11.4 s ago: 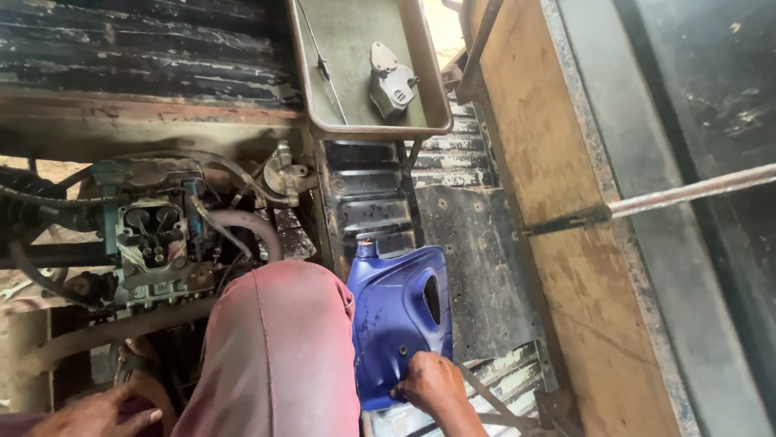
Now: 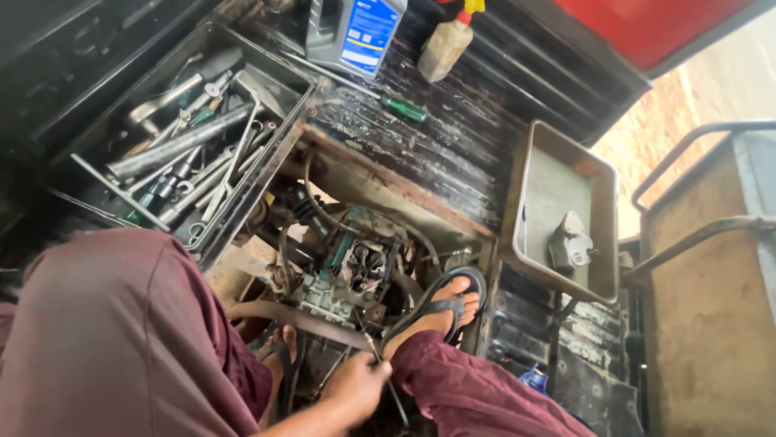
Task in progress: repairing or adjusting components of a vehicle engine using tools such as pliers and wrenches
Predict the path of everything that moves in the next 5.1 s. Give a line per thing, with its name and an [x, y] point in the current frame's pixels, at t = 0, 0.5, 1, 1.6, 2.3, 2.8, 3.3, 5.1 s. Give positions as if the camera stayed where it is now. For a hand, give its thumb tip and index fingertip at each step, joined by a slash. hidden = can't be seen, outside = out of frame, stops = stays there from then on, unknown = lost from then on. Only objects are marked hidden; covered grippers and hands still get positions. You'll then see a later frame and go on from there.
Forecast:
thin control cable with threaded metal end: [377, 361] [380, 339] [390, 341] [384, 345] [383, 350] [384, 353] [388, 357] [394, 372]
left hand: [393, 382]/[378, 371] [382, 344]/[388, 351] [390, 348]/[394, 360] [384, 344]/[386, 345] [381, 348]/[383, 359] [383, 354]/[385, 367] [384, 359]/[384, 371] unknown

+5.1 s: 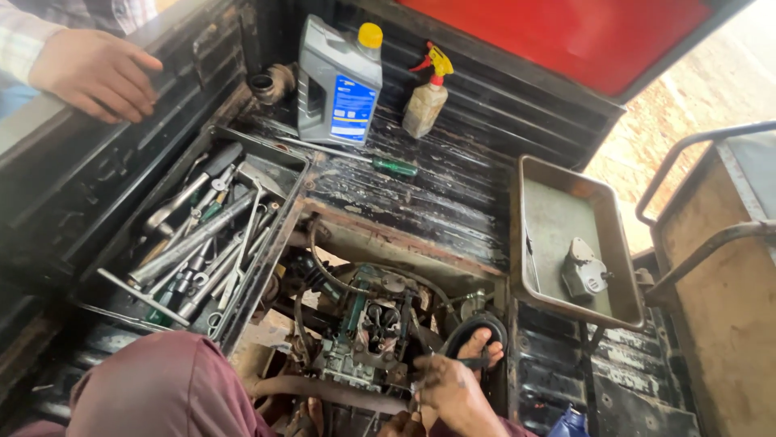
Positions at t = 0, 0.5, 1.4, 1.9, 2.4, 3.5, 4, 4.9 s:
thin control cable with threaded metal end: [415, 412] [412, 407] [397, 425] outside outside [398, 413] [398, 387] [412, 342]
right hand: [417, 401]/[416, 374] [426, 361]/[449, 317] [432, 374]/[429, 373] [416, 390]/[409, 397] [410, 398]/[405, 408] [413, 346]/[415, 346] [421, 327]/[425, 328] [447, 345]/[439, 335]

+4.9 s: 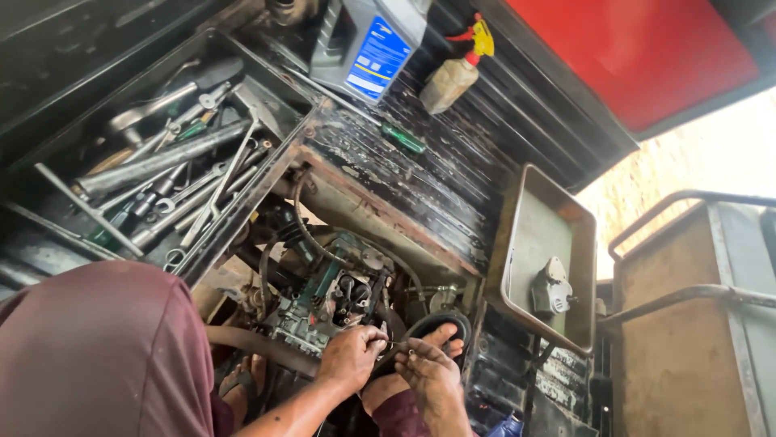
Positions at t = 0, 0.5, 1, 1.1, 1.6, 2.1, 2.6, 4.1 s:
thin control cable with threaded metal end: [380, 347] [379, 344] [378, 344] [377, 344] [350, 343] [351, 375] [353, 372] [355, 364]
left hand: [383, 342]/[384, 337] [380, 343]/[379, 340] [376, 342]/[378, 341] [375, 342]/[378, 339] [355, 335]/[360, 323] [353, 374]/[347, 375] [354, 371]/[349, 372] [347, 378]/[349, 366]
right hand: [413, 358]/[406, 343] [404, 347]/[402, 337] [399, 346]/[397, 335] [395, 347]/[395, 334] [396, 341]/[399, 337] [397, 333]/[402, 330] [396, 330]/[399, 327] [370, 352]/[371, 354]

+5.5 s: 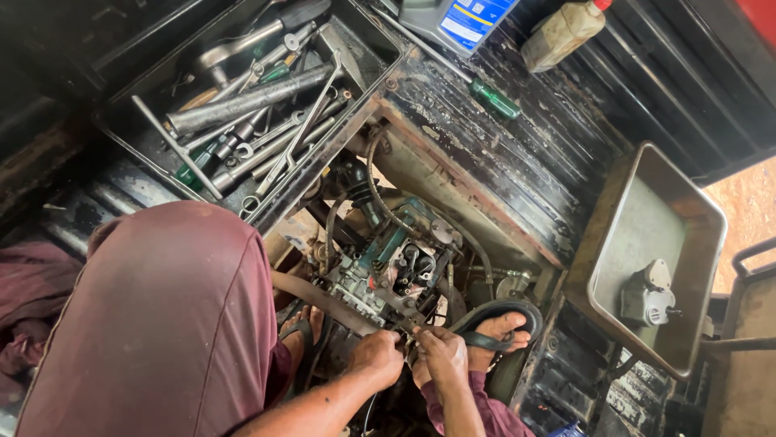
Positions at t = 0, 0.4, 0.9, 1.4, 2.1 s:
right hand: [419, 329]/[414, 336] [421, 327]/[416, 335] [430, 323]/[420, 334] [436, 315]/[420, 336] [432, 314]/[423, 337]

